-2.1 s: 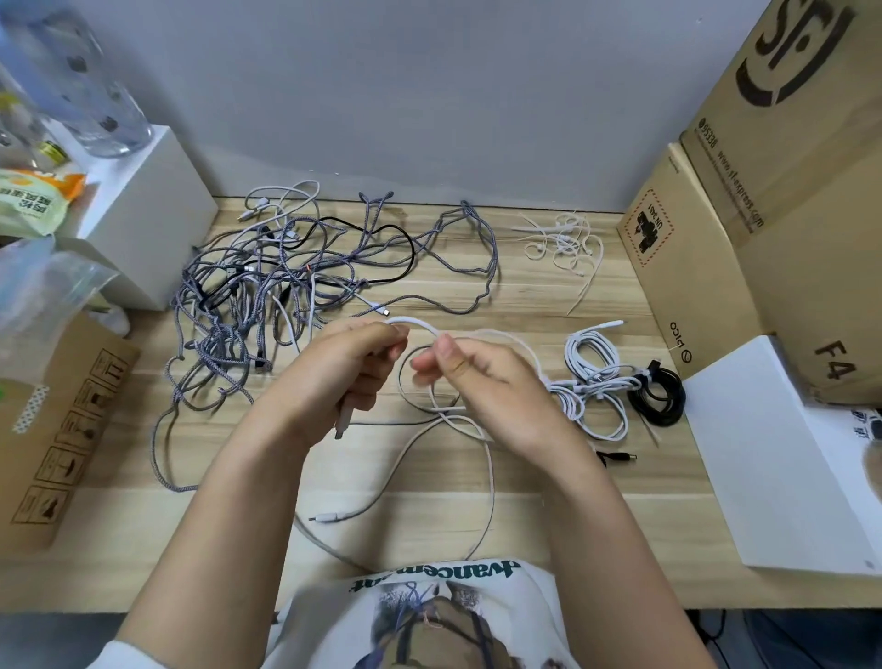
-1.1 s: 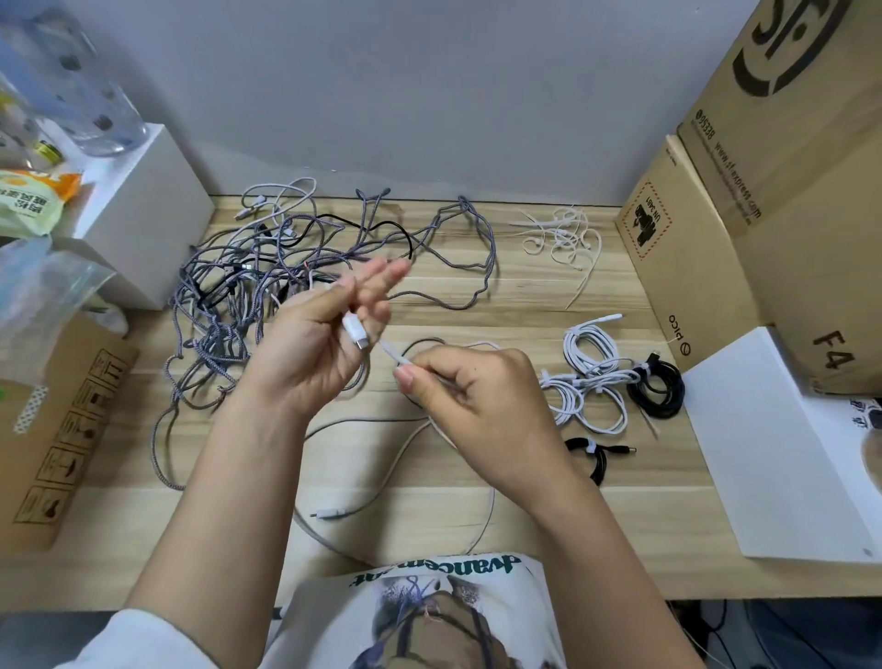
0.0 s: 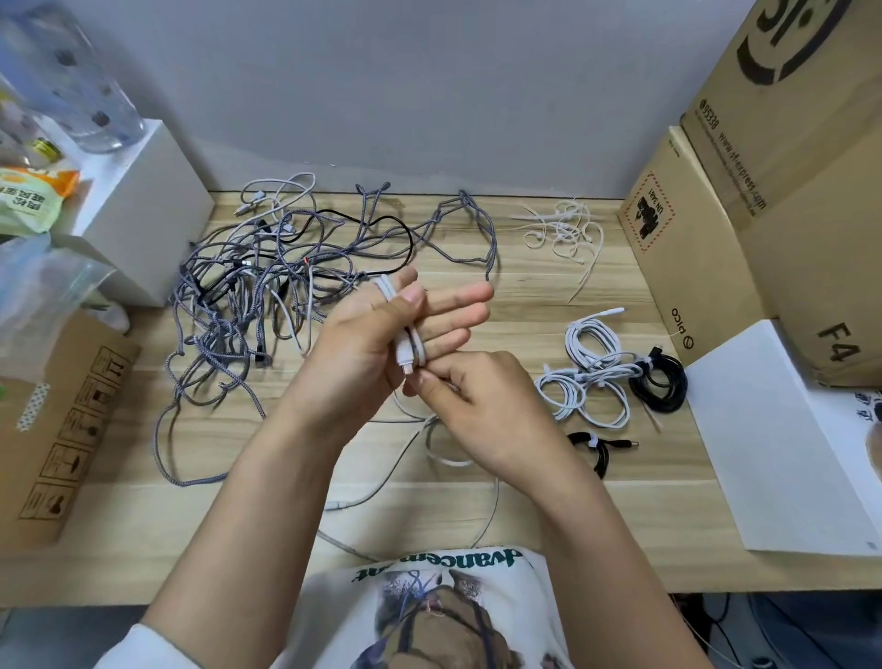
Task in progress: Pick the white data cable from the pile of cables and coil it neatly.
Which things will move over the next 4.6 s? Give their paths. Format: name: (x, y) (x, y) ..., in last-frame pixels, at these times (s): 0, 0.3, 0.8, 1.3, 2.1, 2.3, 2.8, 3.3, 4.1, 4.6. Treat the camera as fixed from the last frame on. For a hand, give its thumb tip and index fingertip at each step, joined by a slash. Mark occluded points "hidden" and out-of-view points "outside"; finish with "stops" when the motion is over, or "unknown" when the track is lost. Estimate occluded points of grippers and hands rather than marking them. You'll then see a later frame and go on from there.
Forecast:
white data cable: (412, 341) (408, 325) (419, 335) (353, 279) (425, 316) (411, 328) (406, 302) (397, 345) (369, 299) (402, 331)
left hand: (421, 291)/(433, 275) (434, 343)/(451, 329) (413, 279)/(447, 291) (386, 276)/(398, 260) (408, 270)/(380, 310) (388, 220)/(426, 217) (443, 320)/(436, 344) (447, 414)/(421, 394) (412, 311)/(368, 339) (451, 377)/(409, 385)
right hand: (407, 370)/(400, 391) (404, 368)/(410, 399) (435, 321)/(434, 365) (380, 389)/(393, 421) (427, 345)/(435, 383) (411, 392)/(416, 405) (443, 419)/(424, 369) (479, 412)/(479, 360) (464, 401)/(453, 374) (486, 324)/(472, 328)

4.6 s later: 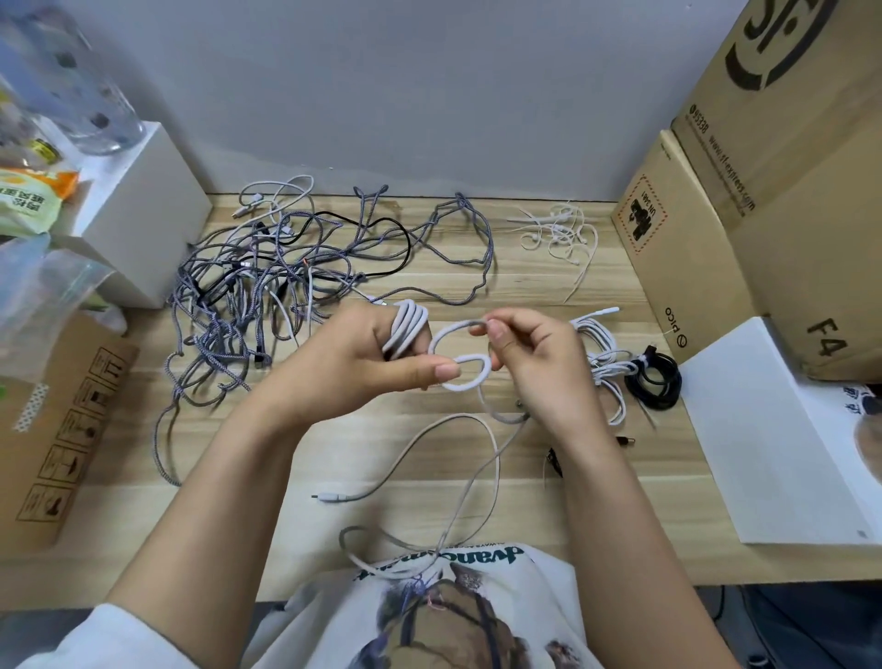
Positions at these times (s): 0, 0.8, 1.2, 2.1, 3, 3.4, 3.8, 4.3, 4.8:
white data cable: (405, 327) (383, 308) (370, 297) (364, 302) (406, 358) (370, 288) (414, 305) (417, 372) (413, 325)
left hand: (454, 371)/(413, 379) (441, 317)/(417, 353) (426, 309)/(392, 341) (346, 228)/(376, 213) (387, 345)/(357, 383) (348, 219)/(373, 209) (458, 318)/(445, 328) (451, 381)/(412, 424) (400, 230)/(423, 236)
right hand: (486, 321)/(473, 325) (460, 320)/(447, 301) (404, 340)/(429, 383) (382, 393)/(405, 432) (462, 368)/(483, 380) (400, 455)/(432, 438) (445, 414)/(477, 408) (543, 295)/(523, 326) (430, 364)/(422, 401)

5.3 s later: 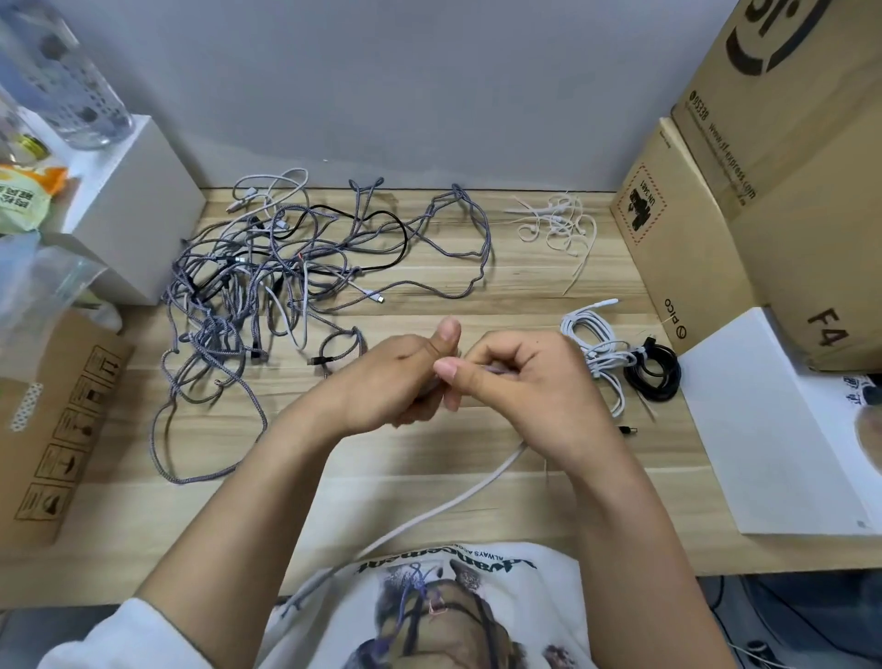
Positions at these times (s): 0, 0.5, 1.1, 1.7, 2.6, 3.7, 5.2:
white data cable: (475, 368) (403, 332) (441, 361) (409, 312) (406, 317) (397, 275) (425, 385)
left hand: (456, 315)/(441, 400) (378, 219)/(418, 230) (485, 380)/(439, 406) (453, 337)/(439, 353) (450, 349)/(434, 366) (436, 271)/(451, 276) (449, 302)/(466, 413)
right hand: (426, 366)/(453, 397) (441, 356)/(461, 395) (477, 379)/(467, 385) (493, 336)/(489, 350) (448, 349)/(459, 370) (433, 346)/(492, 389) (450, 347)/(453, 369)

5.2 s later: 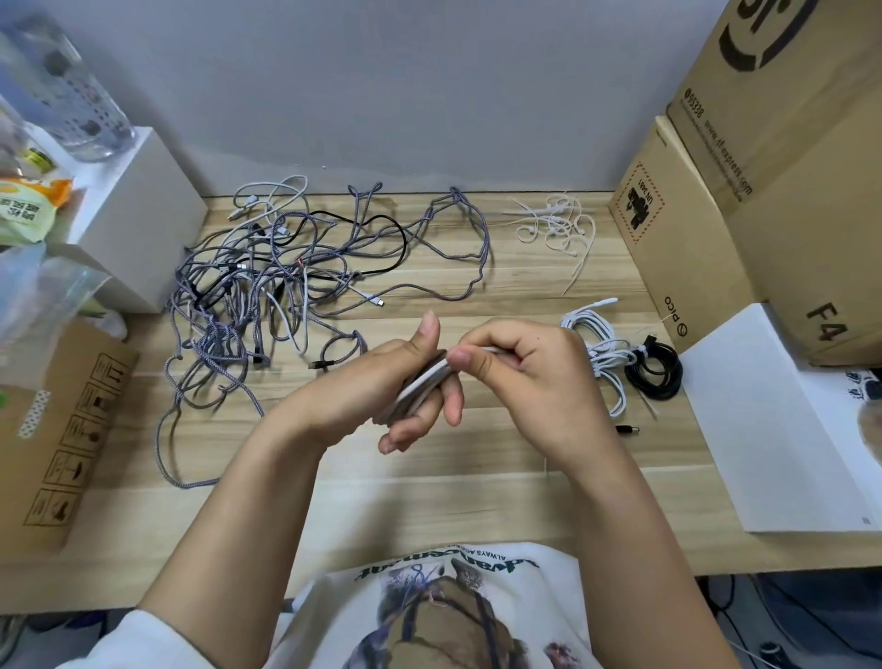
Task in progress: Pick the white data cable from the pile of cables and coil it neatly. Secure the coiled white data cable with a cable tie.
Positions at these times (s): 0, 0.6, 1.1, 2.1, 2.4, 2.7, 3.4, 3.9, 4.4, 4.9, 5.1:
white data cable: (420, 386) (442, 314) (440, 289) (450, 235) (446, 239) (436, 244) (434, 295) (415, 301) (453, 330) (433, 322) (438, 320)
translucent white cable tie: hidden hidden hidden hidden (584, 231) (588, 185) (464, 304) (541, 327) (471, 356) (474, 331) (492, 327)
left hand: (442, 304)/(462, 413) (441, 284)/(409, 343) (472, 298)/(436, 342) (442, 219)/(434, 259) (436, 223)/(433, 258) (433, 233)/(433, 267) (475, 319)/(473, 357) (451, 319)/(424, 353) (490, 368)/(469, 401) (461, 350)/(439, 382) (465, 343)/(458, 373)
right hand: (444, 348)/(447, 370) (474, 310)/(438, 358) (480, 277)/(461, 300) (509, 245)/(514, 233) (550, 251)/(557, 254) (597, 180)/(584, 196) (486, 303)/(473, 326) (496, 315)/(483, 331) (471, 383)/(493, 390) (459, 363)/(470, 363) (467, 361)/(453, 355)

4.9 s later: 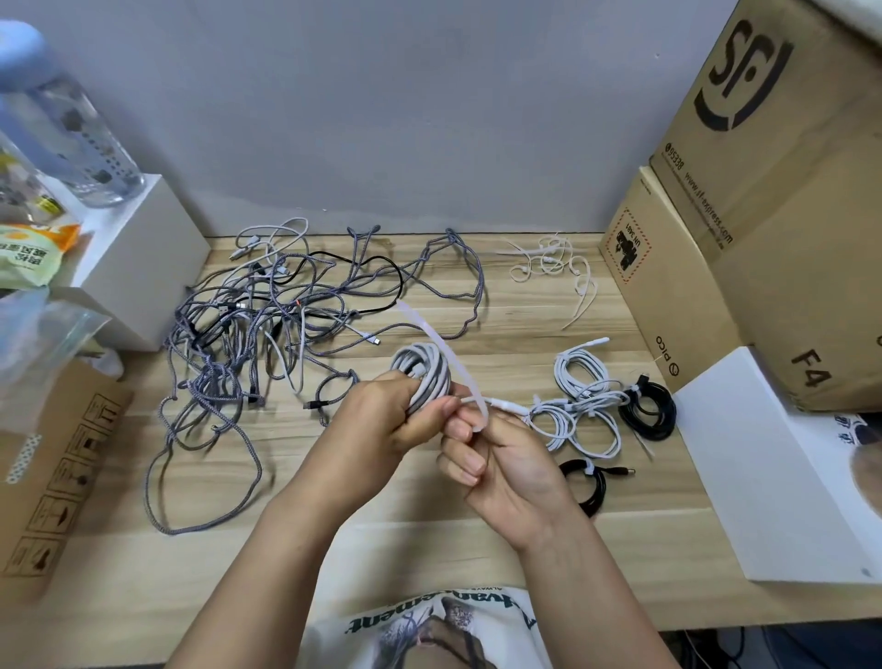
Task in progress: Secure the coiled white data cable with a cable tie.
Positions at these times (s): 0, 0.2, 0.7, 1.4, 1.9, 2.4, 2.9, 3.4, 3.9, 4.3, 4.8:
white data cable: (426, 371) (430, 370) (410, 363) (429, 387) (427, 385) (428, 385) (434, 425) (440, 433) (430, 409) (455, 421) (470, 437)
translucent white cable tie: (466, 381) (483, 379) (447, 364) (494, 356) (462, 382) (449, 387) (472, 487) (475, 409) (453, 411) (558, 304) (546, 311)
left hand: (453, 400)/(431, 430) (457, 393)/(451, 421) (435, 377)/(416, 403) (452, 390)/(437, 433) (457, 386)/(448, 417) (462, 414)/(425, 429) (465, 463)/(451, 436) (454, 443)/(448, 465) (418, 366)/(440, 413) (453, 372)/(489, 408) (492, 382)/(488, 407)
right hand: (451, 412)/(461, 414) (457, 416)/(445, 407) (459, 385)/(449, 400) (490, 364)/(526, 431) (480, 387)/(501, 442) (460, 384)/(477, 440) (429, 405)/(428, 412) (533, 328)/(527, 336) (502, 361)/(501, 382) (547, 325)/(520, 358) (543, 338)/(517, 371)

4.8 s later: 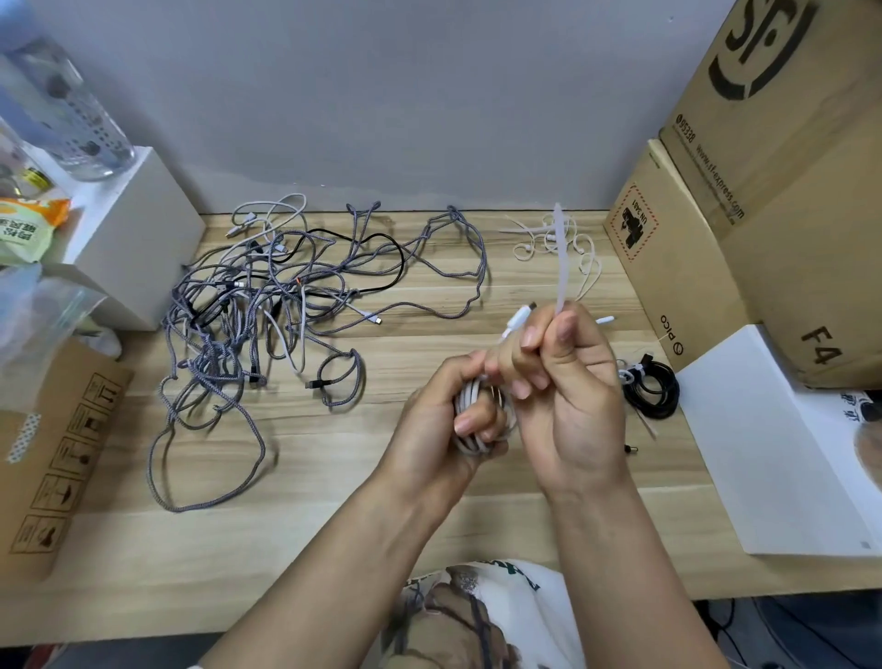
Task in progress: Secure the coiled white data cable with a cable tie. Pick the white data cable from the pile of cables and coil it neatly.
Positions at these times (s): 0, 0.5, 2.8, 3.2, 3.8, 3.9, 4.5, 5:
white data cable: (478, 414) (500, 407) hidden (476, 467) (561, 486) (590, 488) (645, 469) (647, 464)
translucent white cable tie: (561, 283) (520, 357) hidden (428, 434) (568, 447) (590, 450) (637, 443) (633, 443)
right hand: (557, 311)/(530, 345) (616, 293)/(597, 324) (394, 439)/(396, 446) (464, 460)/(440, 432) (560, 462)/(558, 444) (585, 465)/(589, 450) (633, 450)/(633, 443) (518, 402)/(512, 391)

